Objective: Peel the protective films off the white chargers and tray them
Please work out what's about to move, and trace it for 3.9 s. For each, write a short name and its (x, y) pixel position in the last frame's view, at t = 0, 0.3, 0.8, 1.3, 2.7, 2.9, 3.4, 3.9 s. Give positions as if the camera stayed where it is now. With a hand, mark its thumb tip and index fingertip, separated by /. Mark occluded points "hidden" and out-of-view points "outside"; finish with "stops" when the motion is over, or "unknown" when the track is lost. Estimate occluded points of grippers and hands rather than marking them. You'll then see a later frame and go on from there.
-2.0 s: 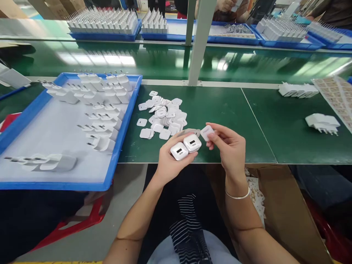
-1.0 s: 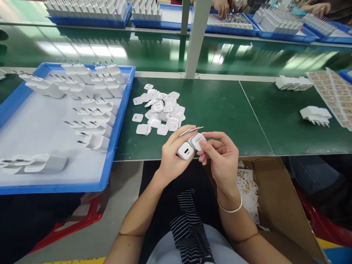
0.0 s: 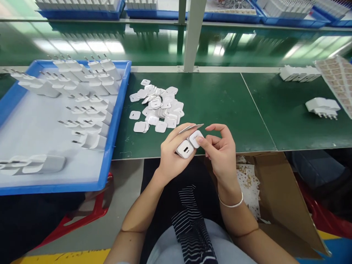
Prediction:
pair of white chargers: (190, 146) (187, 144) (185, 147) (185, 145) (186, 148) (186, 148) (185, 148) (181, 148)
white square cover plate: hidden hidden (196, 129) (213, 135) (185, 152) (186, 152) (185, 152) (180, 150)
left hand: (197, 144)/(200, 130) (199, 146)/(199, 129) (200, 154)/(200, 136) (196, 145)/(196, 131) (195, 147)/(197, 133) (196, 148)/(197, 134) stops
right hand: (195, 139)/(206, 132) (196, 137)/(203, 131) (202, 132)/(202, 133) (213, 141)/(217, 129) (187, 158)/(195, 152) (187, 157)/(198, 152) (186, 156)/(203, 153) (192, 150)/(206, 147)

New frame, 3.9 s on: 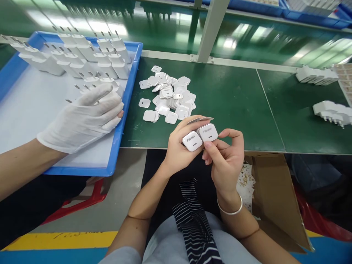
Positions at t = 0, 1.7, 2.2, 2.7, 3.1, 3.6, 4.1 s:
pair of white chargers: (200, 138) hidden hidden (101, 126) stops
pair of white chargers: (328, 112) (328, 112) (328, 112) (320, 105) (259, 124) (202, 142) (208, 153)
small stack of white cover plates: (200, 120) hidden hidden (178, 123) (223, 123) (211, 124) (206, 144)
right hand: (206, 142)/(221, 140) (244, 136)/(244, 127) (288, 118)/(285, 116) (338, 91)/(345, 92) (246, 131)/(282, 113) (222, 157)/(230, 138) (222, 144)/(219, 139)

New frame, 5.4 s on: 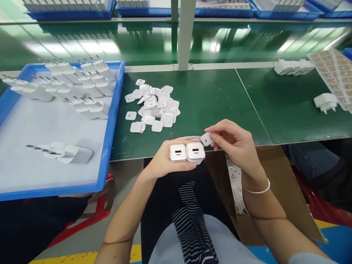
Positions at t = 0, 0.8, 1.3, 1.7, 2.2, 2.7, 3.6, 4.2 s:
pair of white chargers: (187, 153) (191, 155) (195, 156) (195, 156) (195, 156) (192, 155) (193, 162) (197, 159)
white square cover plate: (206, 139) (208, 152) (205, 153) (204, 153) (203, 152) (201, 151) (202, 159) (206, 158)
small stack of white cover plates: (194, 139) (191, 137) (193, 139) (195, 138) (194, 138) (193, 136) (207, 137) (196, 140)
left hand: (199, 169)/(203, 150) (199, 159)/(206, 143) (199, 161)/(209, 146) (198, 160)/(207, 145) (198, 159)/(207, 144) (200, 159)/(207, 143) (197, 172)/(209, 155) (205, 171)/(209, 154)
right hand: (212, 135)/(206, 133) (213, 151)/(217, 160) (207, 154)/(215, 160) (205, 156)/(215, 160) (204, 156)/(214, 159) (200, 153)/(215, 156) (214, 139)/(209, 141) (203, 139)/(193, 139)

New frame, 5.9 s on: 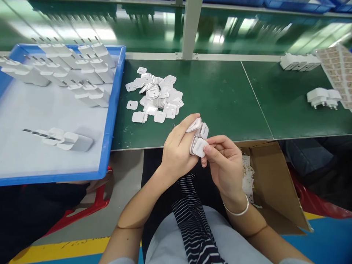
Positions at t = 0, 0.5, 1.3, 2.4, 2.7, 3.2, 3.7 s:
white square cover plate: (200, 147) (200, 146) (199, 147) (200, 148) (199, 147) (198, 146) (191, 147)
right hand: (204, 146)/(207, 144) (202, 144)/(208, 144) (201, 145)/(208, 146) (200, 147)/(208, 146) (200, 147)/(208, 147) (199, 145)/(207, 147) (205, 145)/(216, 133)

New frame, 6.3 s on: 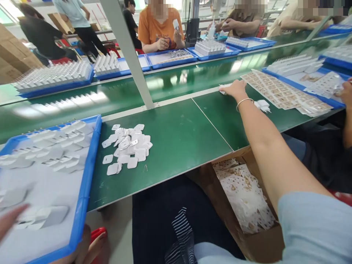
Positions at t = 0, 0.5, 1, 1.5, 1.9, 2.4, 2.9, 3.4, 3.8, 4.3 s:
pair of white chargers: (226, 89) (211, 102) (167, 170) (152, 179) (154, 193) (145, 209) (141, 205) (150, 198) (151, 194) (148, 202)
white square cover plate: hidden hidden hidden hidden hidden hidden (163, 172) (164, 170) (172, 171) (165, 186)
small stack of white cover plates: hidden (86, 218) (165, 156) (162, 162) (158, 168) (158, 178) (159, 177) (161, 173) (161, 168) (157, 173)
right hand: (229, 79)/(229, 90) (207, 108)/(215, 102) (172, 178)/(169, 160) (167, 182)/(165, 167) (175, 180)/(162, 168) (158, 182)/(163, 176) (166, 168)/(166, 171) (163, 170)/(161, 174) (173, 171)/(172, 170) (165, 191)/(166, 178)

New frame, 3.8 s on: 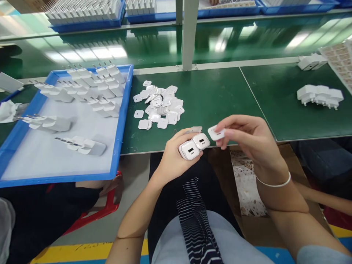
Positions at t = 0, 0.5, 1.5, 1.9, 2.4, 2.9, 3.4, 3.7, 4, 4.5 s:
pair of white chargers: (194, 147) (195, 151) (196, 153) (194, 154) (191, 154) (191, 152) (194, 152) stops
white square cover plate: (216, 133) (204, 145) (204, 147) (204, 150) (200, 150) (202, 142) (204, 142) (206, 145) (206, 148) (205, 149)
white square cover plate: hidden hidden hidden hidden (217, 131) (197, 158) (196, 157) (196, 156) (195, 156) (189, 154)
small stack of white cover plates: (195, 130) (192, 132) (196, 135) (198, 137) (190, 137) (192, 134) (195, 134) (195, 136) hidden hidden
left hand: (202, 152)/(204, 137) (199, 152)/(204, 135) (198, 153)/(206, 139) (205, 160)/(209, 144) (202, 159)/(206, 144) (203, 155)/(207, 143) (205, 155)/(209, 141) (202, 154)/(208, 144) (206, 155)/(210, 143) (210, 160)/(211, 143)
right hand: (218, 132)/(216, 132) (205, 149)/(205, 139) (202, 152)/(208, 137) (202, 140)/(202, 129) (220, 133)/(218, 130) (199, 163)/(199, 151) (197, 161)/(199, 151) (193, 163)/(199, 147) (194, 163)/(201, 143) (204, 162)/(198, 148)

